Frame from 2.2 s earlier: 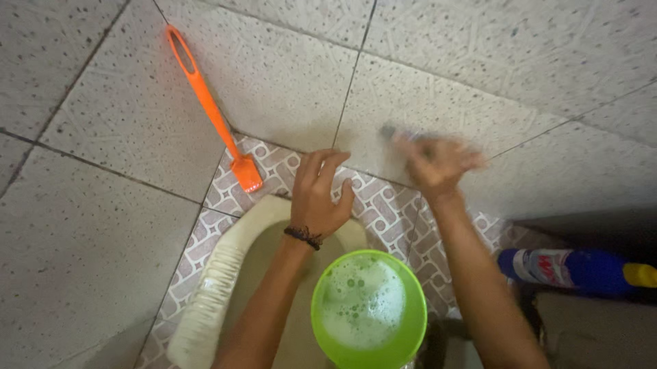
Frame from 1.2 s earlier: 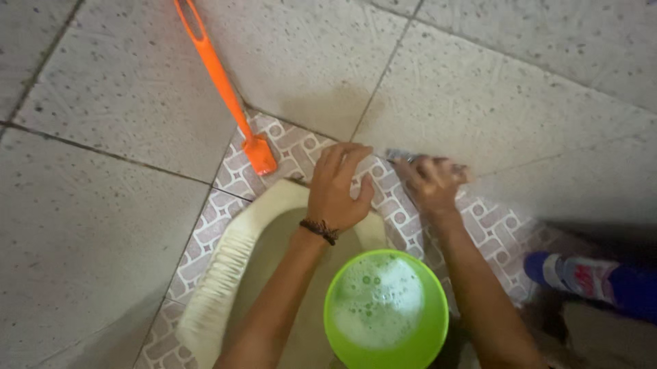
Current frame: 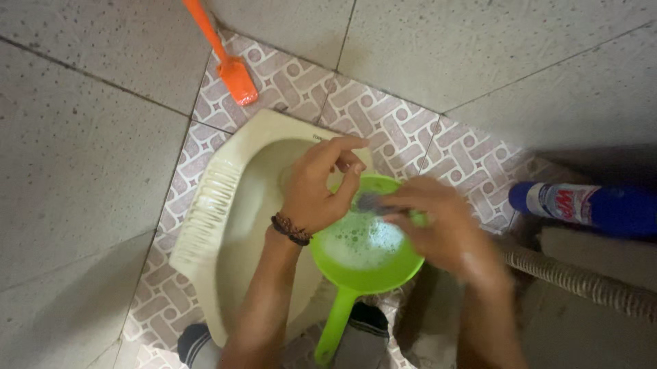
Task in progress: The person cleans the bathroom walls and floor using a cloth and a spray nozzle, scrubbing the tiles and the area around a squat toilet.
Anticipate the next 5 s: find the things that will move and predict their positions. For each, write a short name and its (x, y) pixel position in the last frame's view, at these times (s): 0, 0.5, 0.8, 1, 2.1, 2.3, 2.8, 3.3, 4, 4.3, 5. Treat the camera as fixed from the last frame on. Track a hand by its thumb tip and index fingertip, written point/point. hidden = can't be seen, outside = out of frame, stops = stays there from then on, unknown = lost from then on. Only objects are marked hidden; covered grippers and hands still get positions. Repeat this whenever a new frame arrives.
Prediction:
grey scouring pad: (376, 204) (351, 251) (464, 0) (440, 22) (379, 79) outside (367, 67) (339, 54) (337, 46) outside outside
orange long-handled brush: (208, 31) (208, 31) (208, 31) (208, 31) (208, 31) (208, 31) (208, 31) (208, 31) (208, 31) (208, 31) outside
left hand: (356, 168)/(363, 143) (348, 184)/(351, 160) (332, 124)/(332, 99) (328, 98)/(326, 72) (348, 102)/(351, 73) (348, 105)/(351, 68) (332, 112)/(319, 55) (299, 97)/(277, 35) (304, 90)/(269, 20) (310, 84)/(285, 10) (254, 51)/(221, 9)
right hand: (391, 218)/(384, 197) (363, 261)/(346, 243) (463, 56)/(472, 52) unknown

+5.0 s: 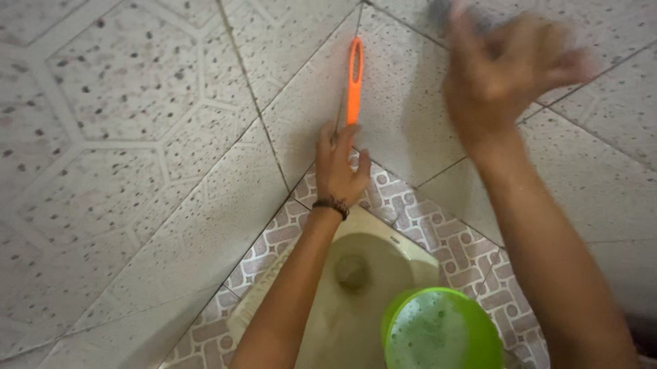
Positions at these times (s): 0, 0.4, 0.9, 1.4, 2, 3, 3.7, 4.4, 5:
grey scouring pad: (443, 16) (358, 150) (360, 136) (361, 120) (348, 118) (341, 118) (344, 111) (346, 112) (352, 106)
orange long-handled brush: (352, 118) (311, 161) (290, 180) (290, 198) (268, 213) stops
left hand: (363, 156)/(357, 128) (314, 187)/(318, 165) (330, 178)/(321, 159) (340, 195)/(317, 186) (344, 196)/(330, 181) (332, 207)/(327, 181) (330, 201)/(326, 177) (339, 202)/(336, 178) (340, 200)/(337, 175)
right hand: (466, 43)/(443, 24) (366, 156)/(352, 142) outside (367, 127)/(362, 113) (365, 136)/(352, 116) (351, 132)/(344, 119) (349, 120)/(347, 110) (349, 119)/(347, 110) (361, 111)/(355, 99)

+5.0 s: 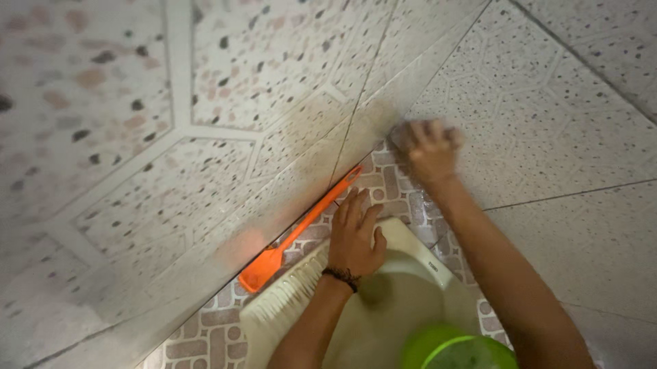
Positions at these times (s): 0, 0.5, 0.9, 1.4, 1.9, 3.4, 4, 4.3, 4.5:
grey scouring pad: (398, 137) (397, 145) (425, 115) (417, 163) (404, 149) (406, 154) (500, 101) (412, 166) (414, 166)
left hand: (376, 230)/(379, 205) (382, 233)/(383, 208) (383, 233)/(387, 210) (379, 236)/(381, 212) (386, 237)/(391, 212) (390, 251)/(395, 226) (389, 249)/(392, 226) (397, 252)/(399, 228) (392, 252)/(394, 228)
right hand: (406, 143)/(404, 131) (398, 159)/(398, 154) (423, 128)/(419, 118) (425, 180)/(424, 169) (409, 159)/(407, 150) (408, 163)/(411, 151) (500, 126)/(488, 110) (413, 178)/(412, 166) (418, 180)/(419, 167)

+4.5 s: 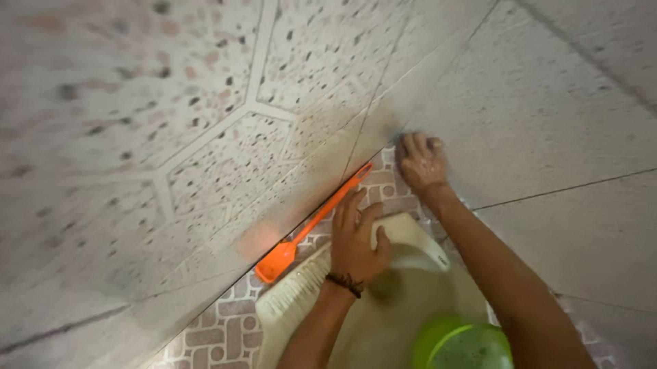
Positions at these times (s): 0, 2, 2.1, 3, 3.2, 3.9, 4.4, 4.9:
grey scouring pad: (400, 142) (563, 169) (472, 204) (478, 248) (647, 237) outside (544, 303) (497, 319)
left hand: (382, 229)/(381, 204) (450, 258)/(464, 237) (449, 259)/(463, 238) (455, 282)/(473, 260) (460, 289)/(479, 268) (477, 303)/(500, 285) (493, 314)/(515, 297) (501, 320)/(527, 301)
right hand: (406, 156)/(406, 143) (586, 182)/(582, 162) (465, 226)/(472, 202) (467, 259)/(475, 242) (611, 255)/(621, 248) outside (544, 297)/(541, 302) (504, 318)/(507, 325)

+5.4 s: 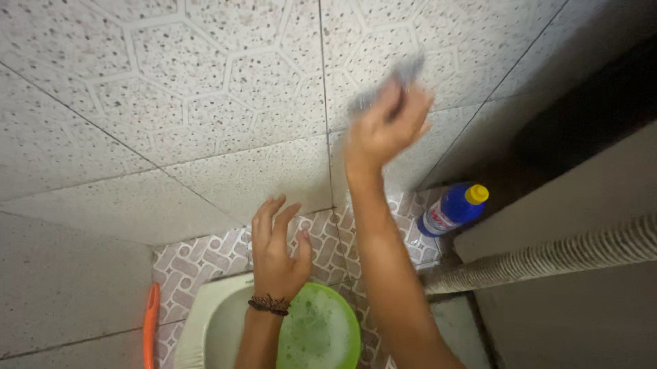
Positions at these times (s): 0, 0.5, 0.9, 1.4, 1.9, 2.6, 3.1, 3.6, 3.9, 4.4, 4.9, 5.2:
grey scouring pad: (402, 76) (471, 89) (411, 184) (475, 87) (444, 58) (342, 26) (271, 201) (179, 202) (152, 181) (138, 241) outside (140, 230)
left hand: (300, 233)/(295, 205) (309, 239)/(306, 213) (331, 236)/(327, 208) (322, 243)/(319, 216) (312, 246)/(303, 215) (252, 281)/(233, 251) (219, 306)/(193, 281) (174, 337)/(138, 318) (164, 350)/(127, 332) (135, 363)/(85, 352) outside/(80, 361) outside
right hand: (394, 80)/(389, 89) (456, 95)/(468, 87) (420, 178)/(424, 178) (470, 88)/(471, 84) (428, 72)/(453, 66) (321, 58)/(322, 45) (278, 213)/(274, 203) (208, 199)/(183, 196) (198, 210)/(170, 205) (159, 242)/(136, 242) (12, 239)/outside (166, 237)/(151, 232)

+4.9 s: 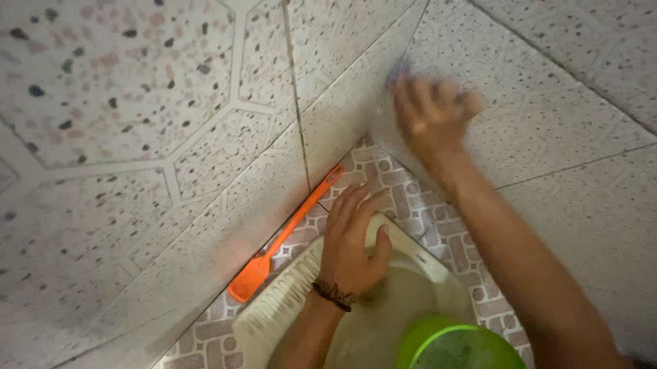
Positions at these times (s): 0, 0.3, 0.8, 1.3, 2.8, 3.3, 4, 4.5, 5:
grey scouring pad: (400, 76) (395, 148) (499, 251) (463, 256) (373, 153) (367, 172) (374, 170) stops
left hand: (382, 229)/(380, 196) (381, 237)/(380, 202) (414, 279)/(422, 250) (417, 276)/(424, 251) (349, 252)/(345, 227) (352, 255)/(350, 231) (355, 254)/(355, 228) (351, 253)/(347, 229) (358, 256)/(354, 232)
right hand: (404, 88)/(402, 82) (400, 170)/(394, 156) (499, 273)/(501, 260) (466, 278)/(467, 259) (379, 170)/(370, 151) (370, 202)/(359, 169) (380, 179)/(372, 154) (385, 189)/(377, 170) (384, 196)/(372, 171)

